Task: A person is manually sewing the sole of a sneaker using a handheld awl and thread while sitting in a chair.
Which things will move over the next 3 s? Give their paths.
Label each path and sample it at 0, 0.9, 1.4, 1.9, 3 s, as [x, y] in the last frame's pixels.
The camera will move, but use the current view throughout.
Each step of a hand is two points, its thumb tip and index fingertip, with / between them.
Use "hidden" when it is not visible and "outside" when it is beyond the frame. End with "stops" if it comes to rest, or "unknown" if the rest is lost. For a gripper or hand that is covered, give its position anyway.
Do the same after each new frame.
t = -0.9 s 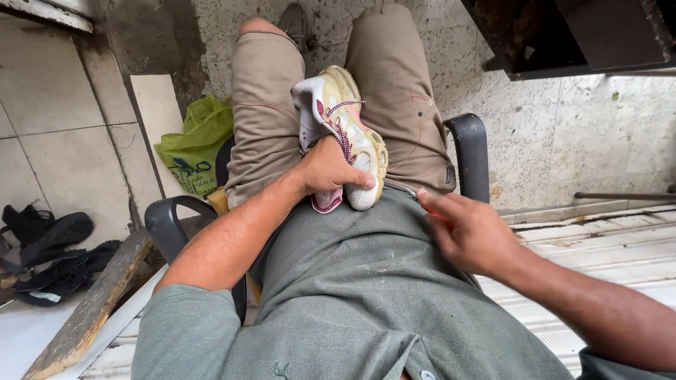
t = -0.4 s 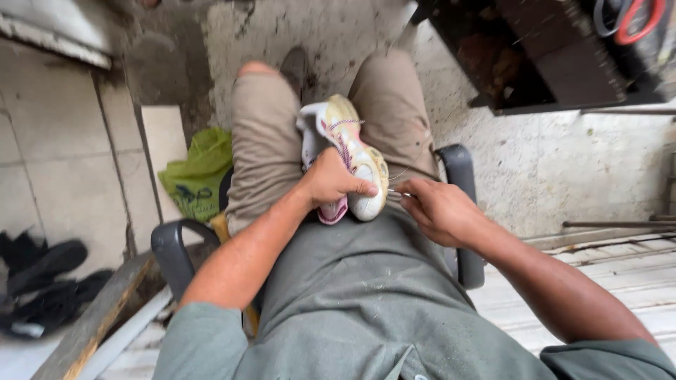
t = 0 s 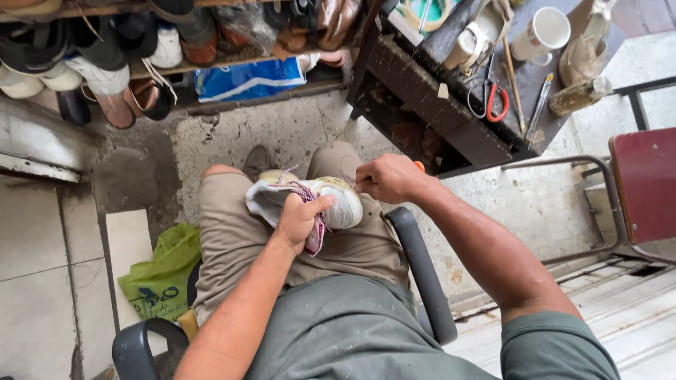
white sneaker with pink laces: [308, 201] [313, 204] [305, 204] [316, 206] [303, 220]
orange-handled awl: [417, 167] [395, 180] [395, 180] [395, 180] [436, 204]
thin sewing thread: [348, 172] [289, 195] [248, 210] [295, 207] hidden
left hand: [342, 188]/[334, 186] [237, 212]/[232, 196] [171, 225]/[163, 206] [295, 215]/[290, 207] [316, 230]/[332, 213]
right hand: [359, 187]/[360, 185] [328, 233]/[330, 222] [325, 226]/[324, 218] [330, 231]/[325, 224] [370, 214]/[370, 225]

